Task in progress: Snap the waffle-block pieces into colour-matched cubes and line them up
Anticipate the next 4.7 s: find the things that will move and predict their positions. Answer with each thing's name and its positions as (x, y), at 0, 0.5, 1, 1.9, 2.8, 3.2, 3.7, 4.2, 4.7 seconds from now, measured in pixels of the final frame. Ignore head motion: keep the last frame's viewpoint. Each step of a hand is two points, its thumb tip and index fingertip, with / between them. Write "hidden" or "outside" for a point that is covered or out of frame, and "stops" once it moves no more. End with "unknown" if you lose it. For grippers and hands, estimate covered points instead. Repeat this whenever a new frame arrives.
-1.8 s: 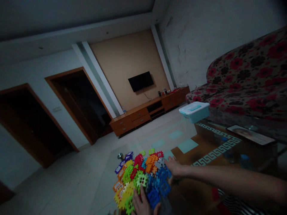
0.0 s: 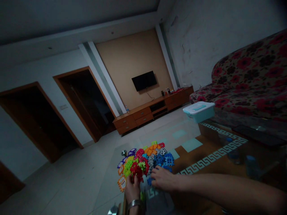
pile of colourful waffle-block pieces: (143, 162) (143, 168) (142, 168) (140, 164) stops
dark blue waffle-block piece: hidden hidden hidden (169, 182) (180, 177) (183, 176) (182, 178) (184, 178) (180, 176)
blue waffle-block piece: hidden hidden hidden (179, 196) (179, 196) (179, 196) (179, 196) (179, 196) (182, 190)
left hand: (134, 175)/(133, 175) (138, 193)/(130, 185) (138, 190)/(133, 179) (152, 182)/(154, 180) (159, 196)/(162, 184) (153, 193)/(154, 191) (155, 194)/(155, 186) (160, 197)/(159, 179) (179, 203)/(177, 188)
right hand: (154, 187)/(155, 188) (164, 158)/(162, 152) (158, 162)/(158, 159) (178, 192)/(165, 176) (188, 185)/(176, 180) (192, 183)/(177, 176) (184, 183)/(170, 171) unknown

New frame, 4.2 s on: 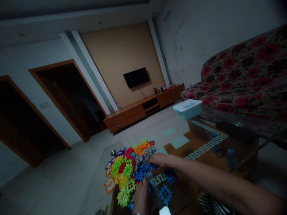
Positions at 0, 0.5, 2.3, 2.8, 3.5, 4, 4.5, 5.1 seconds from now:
dark blue waffle-block piece: (154, 164) (154, 164) (154, 164) (154, 164) (154, 162) (156, 167) (158, 188) (159, 193)
dark blue waffle-block piece: (170, 176) (167, 174) (158, 195) (157, 194) (172, 155) stops
blue waffle-block piece: (165, 194) (168, 189) hidden hidden hidden hidden hidden hidden
left hand: (147, 197)/(147, 179) (165, 202)/(164, 186) (145, 207)/(146, 182) (146, 207)/(146, 183) (144, 174)/(147, 169) (153, 186)/(152, 177) (141, 185)/(140, 176) (146, 201)/(144, 184)

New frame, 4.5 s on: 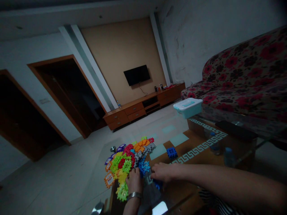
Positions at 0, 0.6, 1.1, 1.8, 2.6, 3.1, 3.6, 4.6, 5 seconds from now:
dark blue waffle-block piece: (157, 183) (158, 187) (168, 151) (171, 150) stops
light blue waffle-block pieces: hidden hidden (144, 167) (144, 167) (147, 164) (145, 168) (147, 173) (138, 176) (143, 174)
left hand: (140, 180)/(140, 172) (144, 195)/(143, 179) (147, 196)/(147, 177) (166, 157)/(165, 146) (144, 165)/(146, 161) (142, 176)/(140, 172) (144, 179)/(141, 171) (133, 185)/(131, 176) (140, 183)/(140, 173)
right hand: (163, 188)/(154, 181) (163, 191)/(155, 183) (172, 157)/(164, 147) (175, 150)/(169, 142) (157, 161)/(154, 162) (150, 169)/(149, 169) (148, 168)/(148, 168) (142, 174)/(138, 174) (137, 164)/(137, 160)

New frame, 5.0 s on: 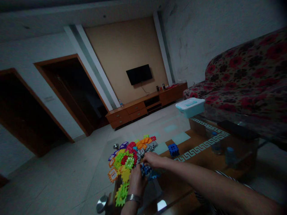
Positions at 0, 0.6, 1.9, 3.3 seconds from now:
light blue waffle-block pieces: (145, 170) (162, 156) (170, 146) hidden
left hand: (143, 178)/(143, 168) (161, 161)/(161, 157) (173, 149)/(169, 141) unknown
right hand: (141, 160)/(140, 155) (167, 142)/(167, 140) (173, 141)/(173, 140) (170, 142)/(160, 138)

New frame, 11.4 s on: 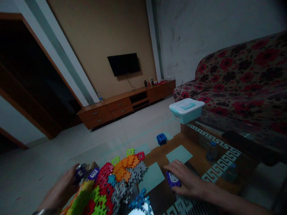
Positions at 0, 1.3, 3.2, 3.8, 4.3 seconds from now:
purple waffle-block piece with white label: (173, 179) (174, 161) (175, 137) stops
purple waffle-block piece with white label: (79, 174) (159, 185) hidden hidden hidden
left hand: (77, 183)/(82, 169) (156, 198)/(159, 174) (172, 138)/(168, 132) outside outside
right hand: (176, 191)/(164, 170) (179, 167)/(170, 157) (184, 146)/(180, 142) (98, 190)/(97, 183) (98, 194)/(91, 194)

